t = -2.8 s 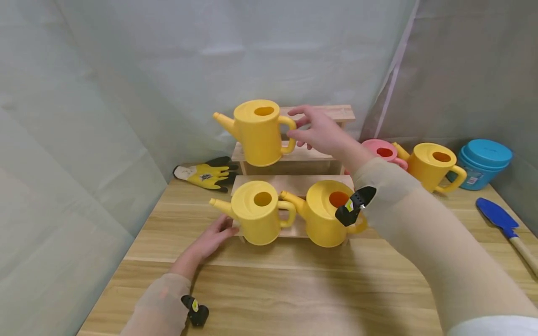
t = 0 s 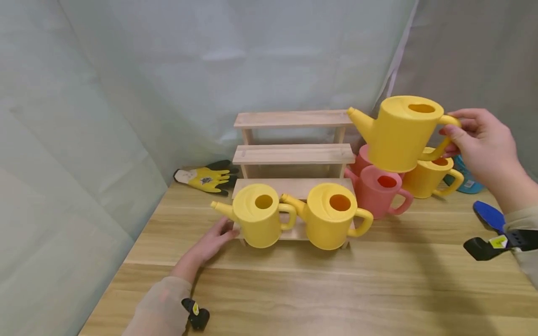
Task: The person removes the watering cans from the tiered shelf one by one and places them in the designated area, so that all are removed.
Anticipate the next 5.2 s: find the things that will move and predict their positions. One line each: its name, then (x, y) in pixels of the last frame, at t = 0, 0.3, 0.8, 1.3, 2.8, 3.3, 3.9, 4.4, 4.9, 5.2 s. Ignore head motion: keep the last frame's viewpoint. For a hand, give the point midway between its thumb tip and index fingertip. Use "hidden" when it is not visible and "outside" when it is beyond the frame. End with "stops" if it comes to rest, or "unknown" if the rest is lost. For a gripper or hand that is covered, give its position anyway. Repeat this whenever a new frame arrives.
yellow watering can: (403, 133) (431, 140) (457, 155) (464, 174) (446, 198) (448, 194) stops
right hand: (440, 121) (465, 128) (487, 151) (487, 172) (467, 202) (479, 190) (427, 167) (378, 185) (353, 209) (350, 215)

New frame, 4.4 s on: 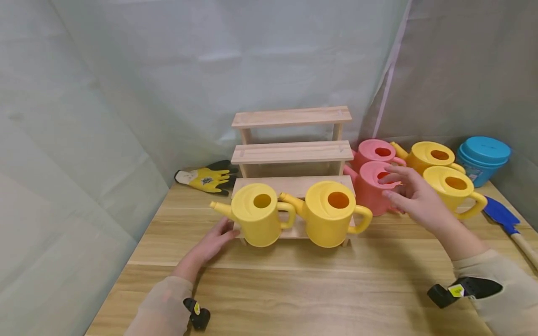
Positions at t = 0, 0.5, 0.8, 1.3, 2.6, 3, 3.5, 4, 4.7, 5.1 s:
yellow watering can: (329, 214) (329, 214) (328, 214) (328, 213) (370, 216) (390, 217) (401, 222) (406, 222) (395, 220) (394, 219)
right hand: (376, 182) (352, 206) (349, 212) (349, 214) (396, 212) (417, 215) (428, 222) (432, 224) (419, 230) (417, 230)

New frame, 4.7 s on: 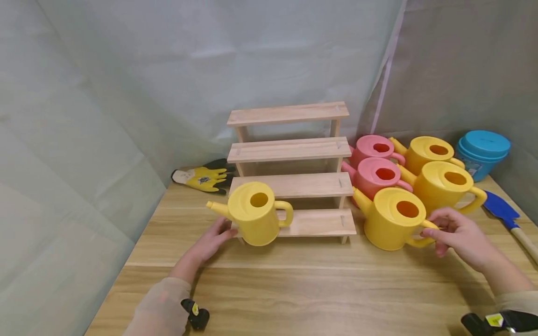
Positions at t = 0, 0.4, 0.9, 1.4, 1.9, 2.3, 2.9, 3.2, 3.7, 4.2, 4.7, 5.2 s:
pale yellow watering can: (254, 214) (254, 214) (254, 214) (254, 214) (254, 214) (254, 214) (254, 214) (254, 214) (257, 212) (277, 198) (323, 178) (372, 163)
right hand: (418, 226) (416, 227) (421, 212) (397, 192) (345, 193) (300, 203) (269, 208) (266, 207) (269, 202) (294, 189) (348, 169) (406, 154)

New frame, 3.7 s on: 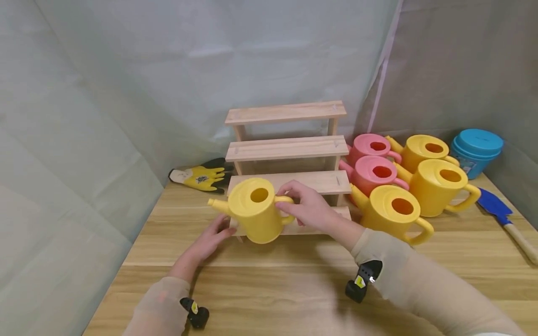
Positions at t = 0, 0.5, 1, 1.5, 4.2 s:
pale yellow watering can: (256, 211) (276, 197) (321, 176) (369, 161) (462, 217)
right hand: (268, 201) (293, 187) (346, 167) (403, 152) (497, 212)

